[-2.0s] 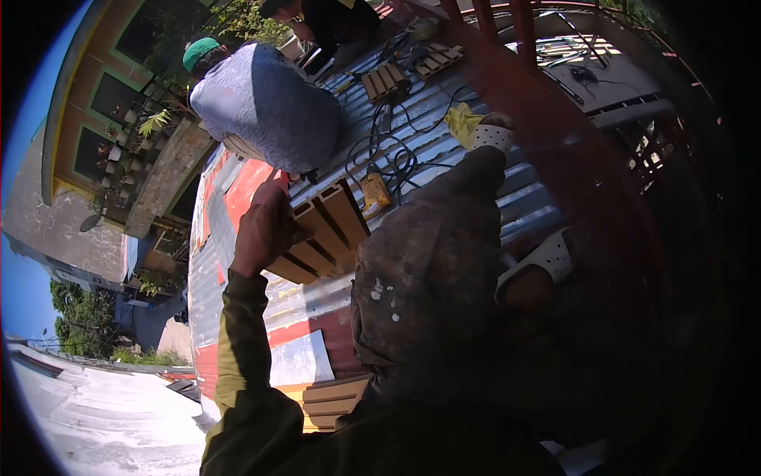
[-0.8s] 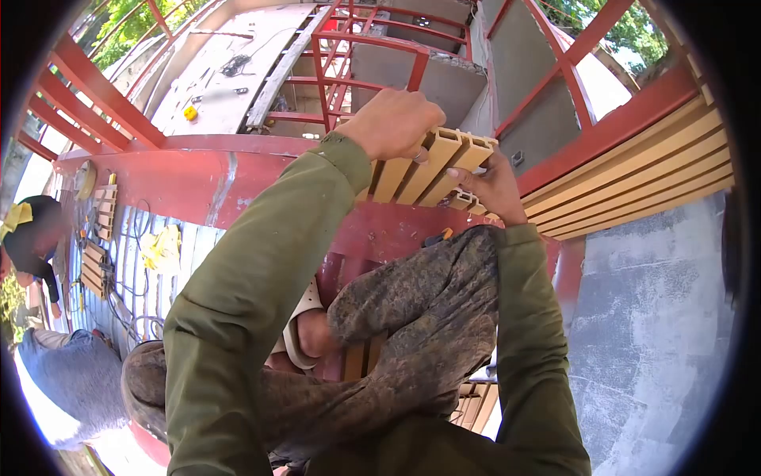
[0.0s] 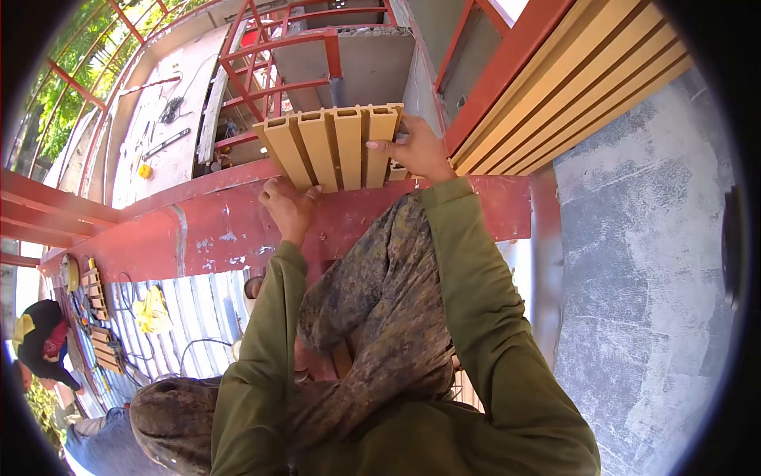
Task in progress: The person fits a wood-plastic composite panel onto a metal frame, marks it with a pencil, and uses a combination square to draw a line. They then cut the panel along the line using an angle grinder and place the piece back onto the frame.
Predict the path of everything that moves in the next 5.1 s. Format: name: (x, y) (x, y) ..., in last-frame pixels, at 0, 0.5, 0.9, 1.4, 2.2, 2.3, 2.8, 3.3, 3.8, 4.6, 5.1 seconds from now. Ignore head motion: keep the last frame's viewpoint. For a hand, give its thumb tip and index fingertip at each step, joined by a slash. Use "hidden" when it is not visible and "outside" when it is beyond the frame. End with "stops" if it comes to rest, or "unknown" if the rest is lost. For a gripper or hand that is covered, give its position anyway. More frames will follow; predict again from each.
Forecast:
short tan fluted composite panel: (333, 148) (329, 149) (328, 145) (334, 139) (297, 135) (275, 140) (287, 144) (313, 147) (329, 149) (333, 144) (334, 140)
left hand: (321, 188)/(277, 182) (326, 177)/(329, 178) (314, 169)/(327, 174) (324, 167)/(326, 172) (255, 168)/(240, 173) (216, 158)/(208, 161) (306, 130)/(285, 96) (332, 135)/(310, 113) (350, 135)/(335, 105) (320, 190)/(300, 185) (314, 194)/(299, 190)
right hand: (368, 144)/(374, 115) (363, 145)/(369, 118) (363, 139)/(368, 112) (362, 132)/(368, 111) (362, 172)/(356, 148) (358, 197)/(345, 166) (357, 148)/(372, 102) (352, 151)/(356, 124) (367, 149)/(371, 120) (372, 150)/(377, 121) (374, 147)/(379, 126)

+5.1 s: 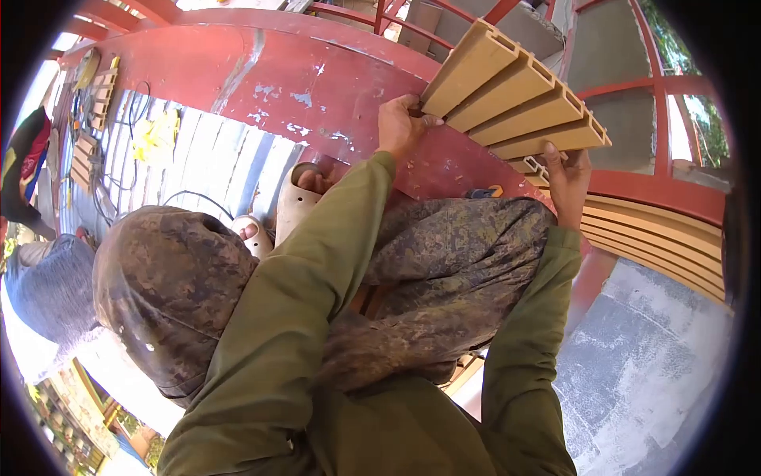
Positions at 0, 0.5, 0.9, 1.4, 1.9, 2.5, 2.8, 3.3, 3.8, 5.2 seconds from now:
left hand: (441, 122)/(426, 106) (441, 121)/(424, 108) (444, 119)/(428, 104) (445, 117)/(428, 104) (441, 118)/(417, 101) (446, 118)/(426, 87) (446, 119)/(427, 88) (449, 119)/(421, 91) (483, 141)/(419, 92) (457, 127)/(420, 91)
right hand: (550, 143)/(558, 126) (544, 143)/(552, 129) (531, 165)/(535, 148) (528, 160)/(530, 149) (531, 159)/(531, 149) (530, 157)/(534, 148) (528, 155)/(531, 149) (526, 154)/(531, 149) (588, 171)/(592, 164) (578, 101)/(578, 98)

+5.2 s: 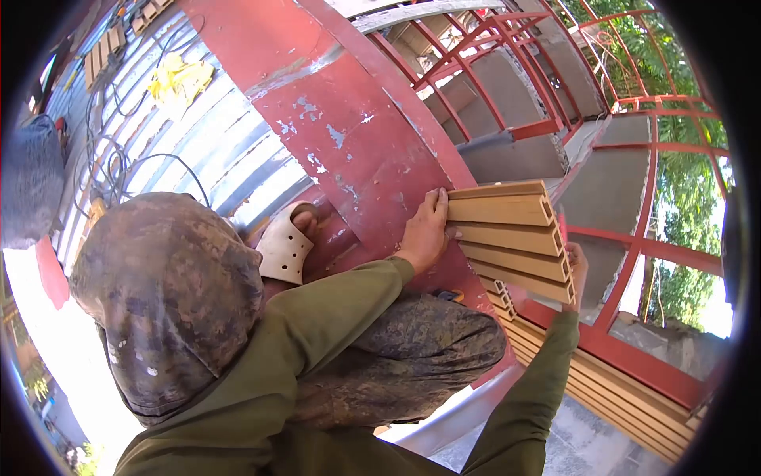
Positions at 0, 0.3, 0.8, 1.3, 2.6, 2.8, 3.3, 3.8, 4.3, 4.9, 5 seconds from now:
red carpenter pencil: (562, 226) (530, 213) (468, 192) (474, 190) hidden hidden hidden (471, 192) (529, 219) (608, 267) (573, 275)
right hand: (562, 249)/(563, 246) (521, 226)/(519, 226) (488, 192)/(488, 196) (486, 187)/(489, 194) (533, 240)/(538, 237) (540, 249)/(545, 246) (540, 217)/(551, 231) (494, 194)/(501, 206) (537, 252)/(537, 249) (594, 283)/(584, 267) (553, 299)/(568, 276)

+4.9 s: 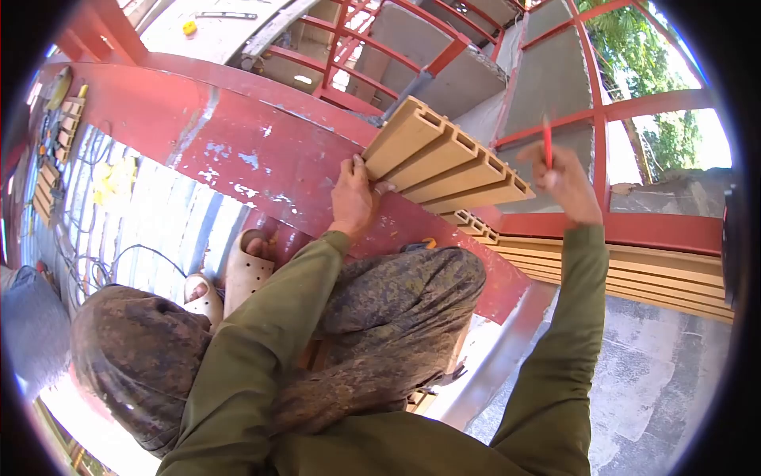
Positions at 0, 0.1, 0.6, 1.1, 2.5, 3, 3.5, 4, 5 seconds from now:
short tan fluted composite panel: (442, 161) (440, 160) (425, 157) (267, 125) hidden (154, 444) (201, 450) (217, 449) (217, 437)
red carpenter pencil: (548, 143) (514, 170) (506, 165) (282, 144) hidden hidden hidden hidden hidden
yellow corded drill: (110, 322) (110, 322) (110, 322) (110, 322) (110, 322) (110, 322) (110, 322) (110, 322) (111, 220)
left hand: (391, 186)/(357, 154) (390, 187)/(356, 155) (378, 176)/(359, 168) (240, 130)/(244, 132) unknown
right hand: (536, 166)/(525, 157) (501, 203)/(512, 173) (476, 179)/(490, 169) (287, 148)/(309, 120) unknown

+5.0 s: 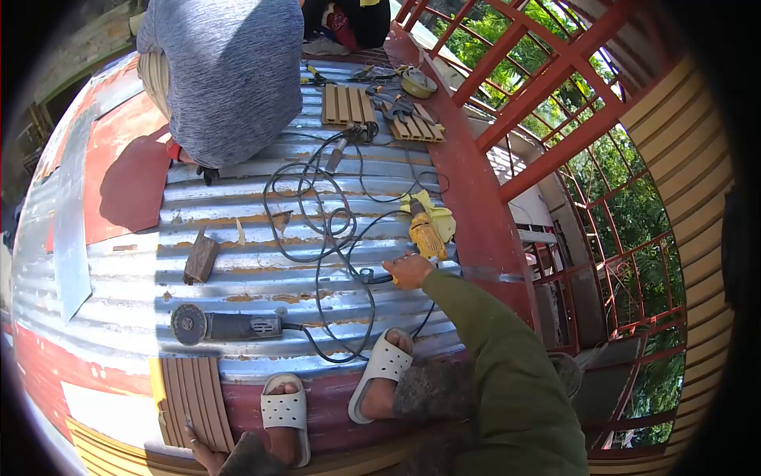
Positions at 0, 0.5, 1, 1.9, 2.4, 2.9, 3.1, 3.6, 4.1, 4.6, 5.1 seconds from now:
short tan fluted composite panel: (193, 402) (193, 399) (194, 401) (186, 394) (191, 321) (235, 297) (232, 298) (231, 300) stops
small brown wood block: (201, 258) (201, 258) (206, 282) (229, 295) stops
dark grey angle grinder: (226, 326) (226, 326) (226, 326) (225, 335) (311, 314) (329, 313) (324, 309) (320, 312) stops
left hand: (190, 427)/(197, 424) (188, 426)/(194, 430) (189, 427)/(196, 428) (173, 423)/(184, 425) (165, 346)/(175, 345) (208, 310)/(208, 318) (206, 308)/(192, 329) (207, 323)/(199, 338) (215, 331)/(201, 341) (219, 337)/(205, 341) (209, 330)/(183, 335)
right hand: (396, 281)/(386, 265) (339, 271)/(327, 256) (221, 287)/(208, 267) (253, 353)/(254, 319) (313, 332)/(325, 325) (329, 329)/(336, 324) (321, 330)/(334, 327) (314, 334)/(336, 325) stops

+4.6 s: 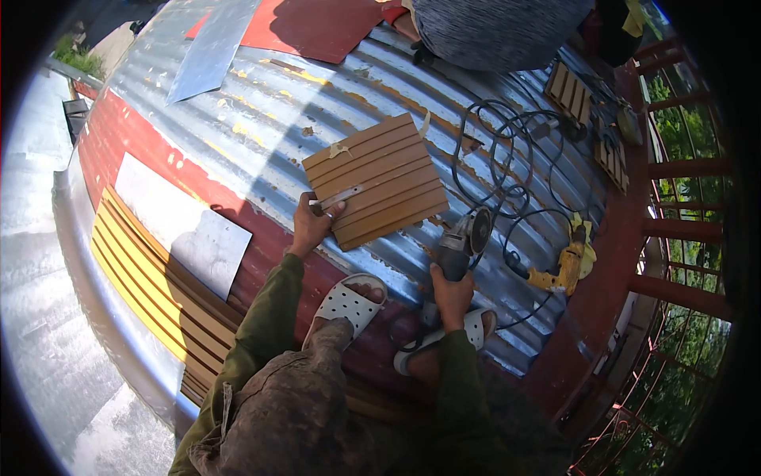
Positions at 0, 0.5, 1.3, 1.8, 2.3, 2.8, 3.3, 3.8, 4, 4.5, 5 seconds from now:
short tan fluted composite panel: (375, 181) (374, 181) (378, 184) (378, 149) (387, 124) (391, 135) (379, 119) (367, 160) (365, 159) (367, 160) (360, 162)
dark grey angle grinder: (455, 252) (456, 252) (457, 254) (457, 253) (458, 251) (458, 250) (456, 250) (455, 252) (457, 252) (455, 252) (477, 265)
left hand: (342, 204)/(320, 197) (338, 190)/(302, 177) (353, 167)/(324, 159) (349, 134)/(310, 134) (362, 119)/(324, 106) (347, 155)/(328, 132) (334, 153)/(336, 129) (331, 198)/(362, 175) (336, 206)/(363, 180) (344, 213)/(364, 184) (337, 200)/(361, 168)
right hand: (435, 265)/(453, 270) (434, 268)/(453, 269) (433, 269)/(452, 269) (433, 269)/(451, 270) (435, 269)/(452, 269) (436, 269)/(453, 267) (436, 270)/(453, 269) (434, 270)/(454, 267) (435, 270)/(453, 266) (433, 275)/(460, 271) (533, 314)/(543, 294)

